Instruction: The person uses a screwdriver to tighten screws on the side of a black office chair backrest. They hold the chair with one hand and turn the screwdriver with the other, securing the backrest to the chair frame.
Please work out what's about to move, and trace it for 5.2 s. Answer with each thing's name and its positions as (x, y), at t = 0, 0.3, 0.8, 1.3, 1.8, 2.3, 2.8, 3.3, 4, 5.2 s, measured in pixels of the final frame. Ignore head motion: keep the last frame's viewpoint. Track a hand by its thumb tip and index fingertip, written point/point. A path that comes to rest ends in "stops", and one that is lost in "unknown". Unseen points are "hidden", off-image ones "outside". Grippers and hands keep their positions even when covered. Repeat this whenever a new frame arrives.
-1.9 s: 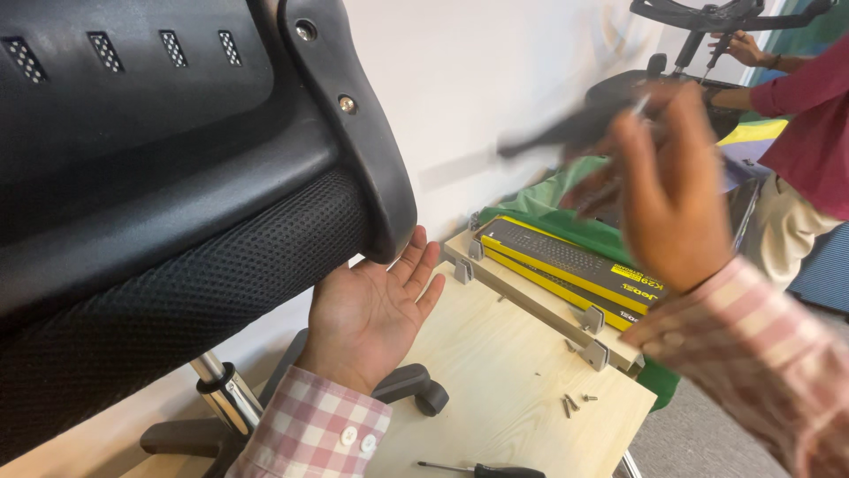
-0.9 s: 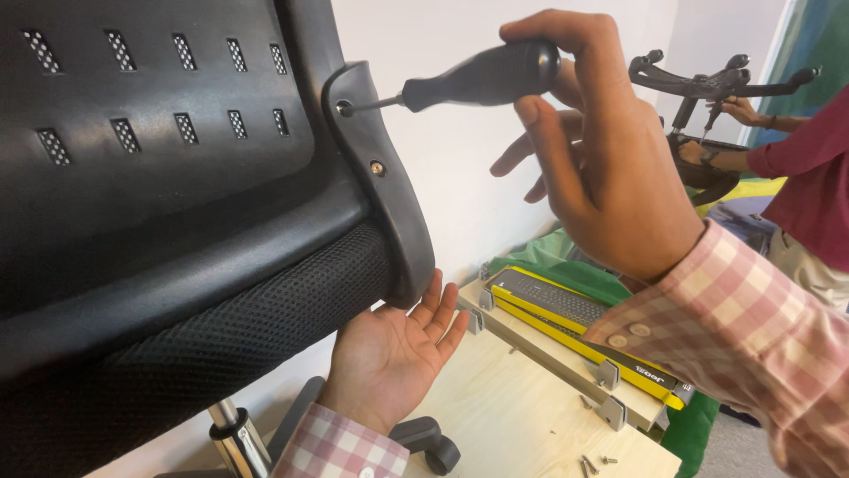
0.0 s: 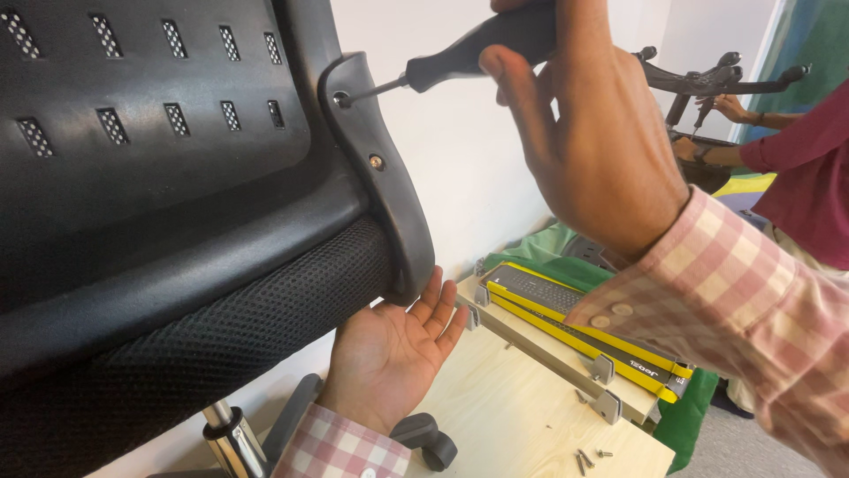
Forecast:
black-handled screwdriver: (458, 60) (448, 60) (431, 49) (433, 51) (426, 48) (431, 52) (403, 72) (408, 79) (415, 87) (427, 80)
right hand: (490, 58)/outside (474, 47)/outside (471, 32)/(463, 26) (475, 33)/(472, 36) (476, 14)/(501, 68) (463, 75)/(444, 38) (431, 71)/(458, 74) (425, 83)/(462, 44) (400, 116)/(376, 81) (457, 107)/(433, 60)

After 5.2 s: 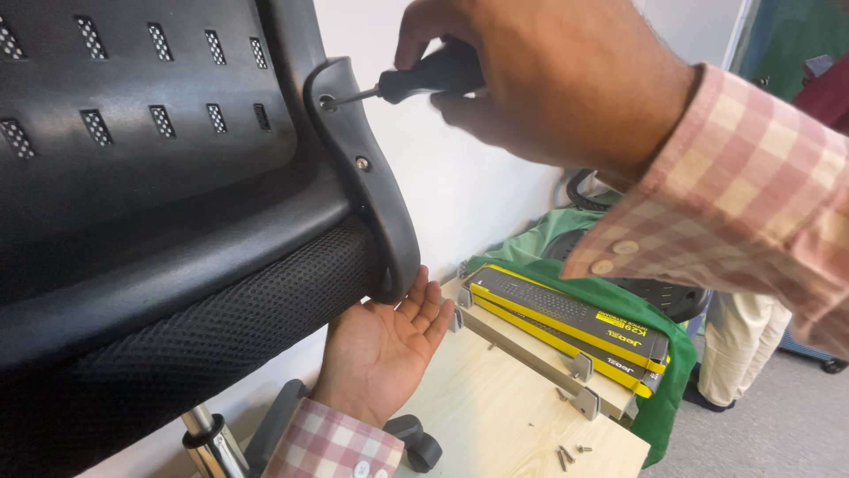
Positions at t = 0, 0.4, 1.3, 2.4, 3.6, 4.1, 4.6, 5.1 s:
black-handled screwdriver: (418, 80) (400, 92) (402, 76) (395, 94) (419, 105) (431, 97) (425, 97) (414, 88)
right hand: (447, 107)/(423, 61) (402, 89)/(427, 78) (379, 97)/(374, 42) (402, 92)/(460, 83) (421, 125)/(431, 103) (423, 113)/(421, 92) (426, 136)/(401, 87) (402, 102)/(421, 76)

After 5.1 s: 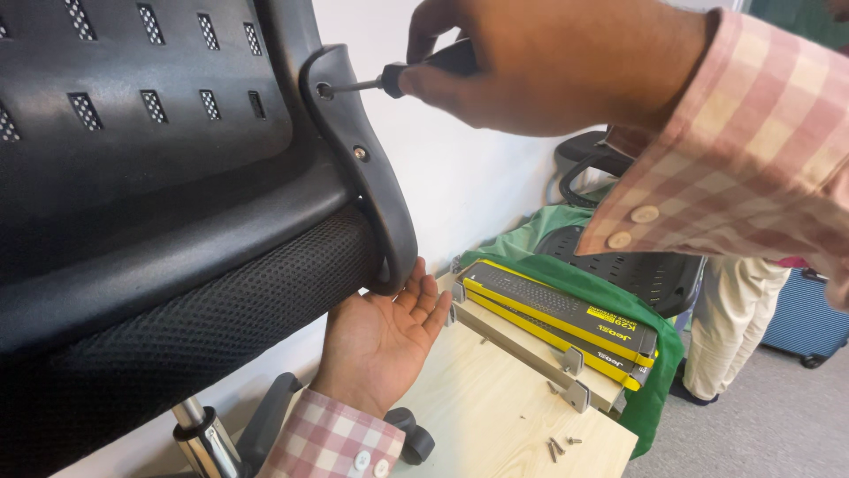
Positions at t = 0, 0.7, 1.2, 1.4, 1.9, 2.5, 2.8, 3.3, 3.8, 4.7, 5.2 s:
black-handled screwdriver: (414, 73) (396, 91) (434, 71) (439, 68) (427, 64) (438, 78) (413, 61) (418, 51) (416, 72) (407, 85) (419, 77)
right hand: (402, 87)/(422, 62) (415, 96)/(414, 91) (451, 51)/(482, 112) (443, 52)/(487, 110) (431, 85)/(410, 57) (452, 53)/(455, 76) (437, 44)/(433, 47) (429, 83)/(402, 50) (431, 78)/(427, 52) (422, 89)/(409, 66) (434, 104)/(434, 64)

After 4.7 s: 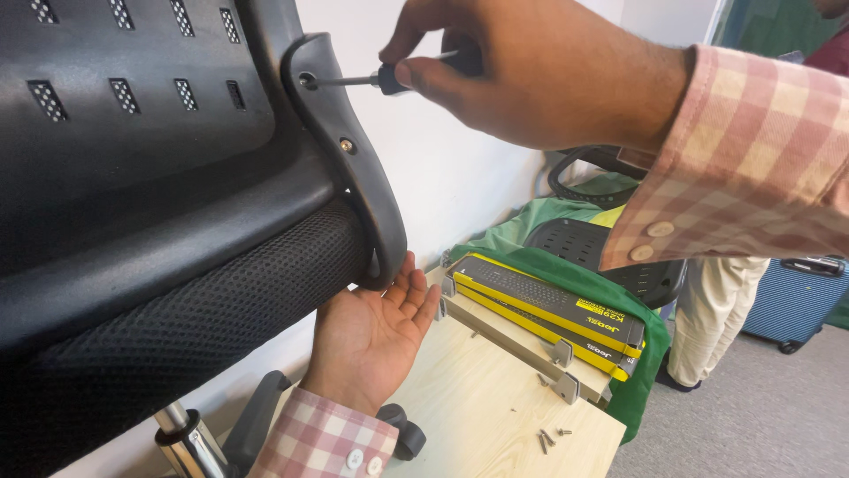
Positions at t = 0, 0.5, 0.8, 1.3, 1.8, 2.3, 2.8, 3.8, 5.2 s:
black-handled screwdriver: (398, 77) (410, 69) (403, 52) (406, 48) (391, 62) (416, 51) (385, 52) (403, 34) (402, 43)
right hand: (413, 80)/(399, 57) (425, 96)/(425, 56) (435, 64)/(434, 50) (415, 73)/(407, 43) (419, 56)/(415, 49) (424, 80)/(400, 52) (414, 37)/(422, 40) (430, 56)/(395, 39) (417, 49)/(409, 40)

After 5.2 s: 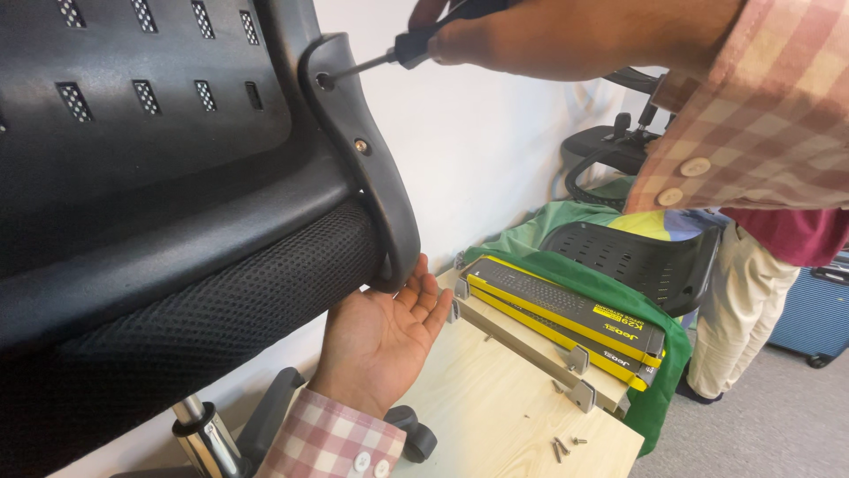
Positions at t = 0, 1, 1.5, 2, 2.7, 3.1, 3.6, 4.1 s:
black-handled screwdriver: (418, 44) (409, 33) (420, 56) (389, 50) (412, 54) (419, 46) (407, 62) (404, 70)
right hand: (433, 50)/(424, 41) (426, 48)/(411, 36) (435, 71)/(400, 47) (410, 63)/(382, 46) (424, 58)/(411, 43) (411, 74)/(388, 48) (405, 80)/(391, 49) (423, 54)/(436, 76)

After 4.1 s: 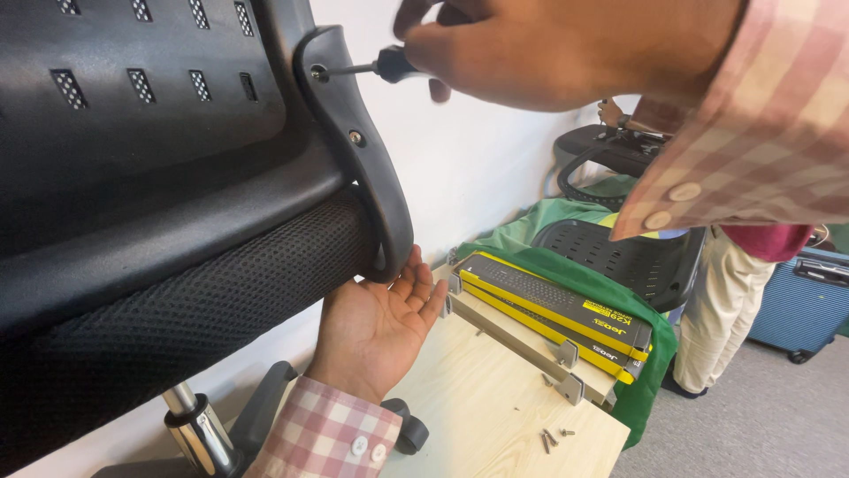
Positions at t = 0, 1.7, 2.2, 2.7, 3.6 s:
black-handled screwdriver: (398, 62) (400, 36) (400, 54) (406, 49) (421, 19)
left hand: (369, 255)/(403, 251) (362, 256)/(404, 254) (398, 141)/(468, 132) (370, 59)/(382, 53) (385, 2)/(431, 39)
right hand: (416, 46)/(430, 70) (408, 63)/(396, 30) (416, 61)/(413, 33) (382, 68)/(389, 27) (489, 24)/outside

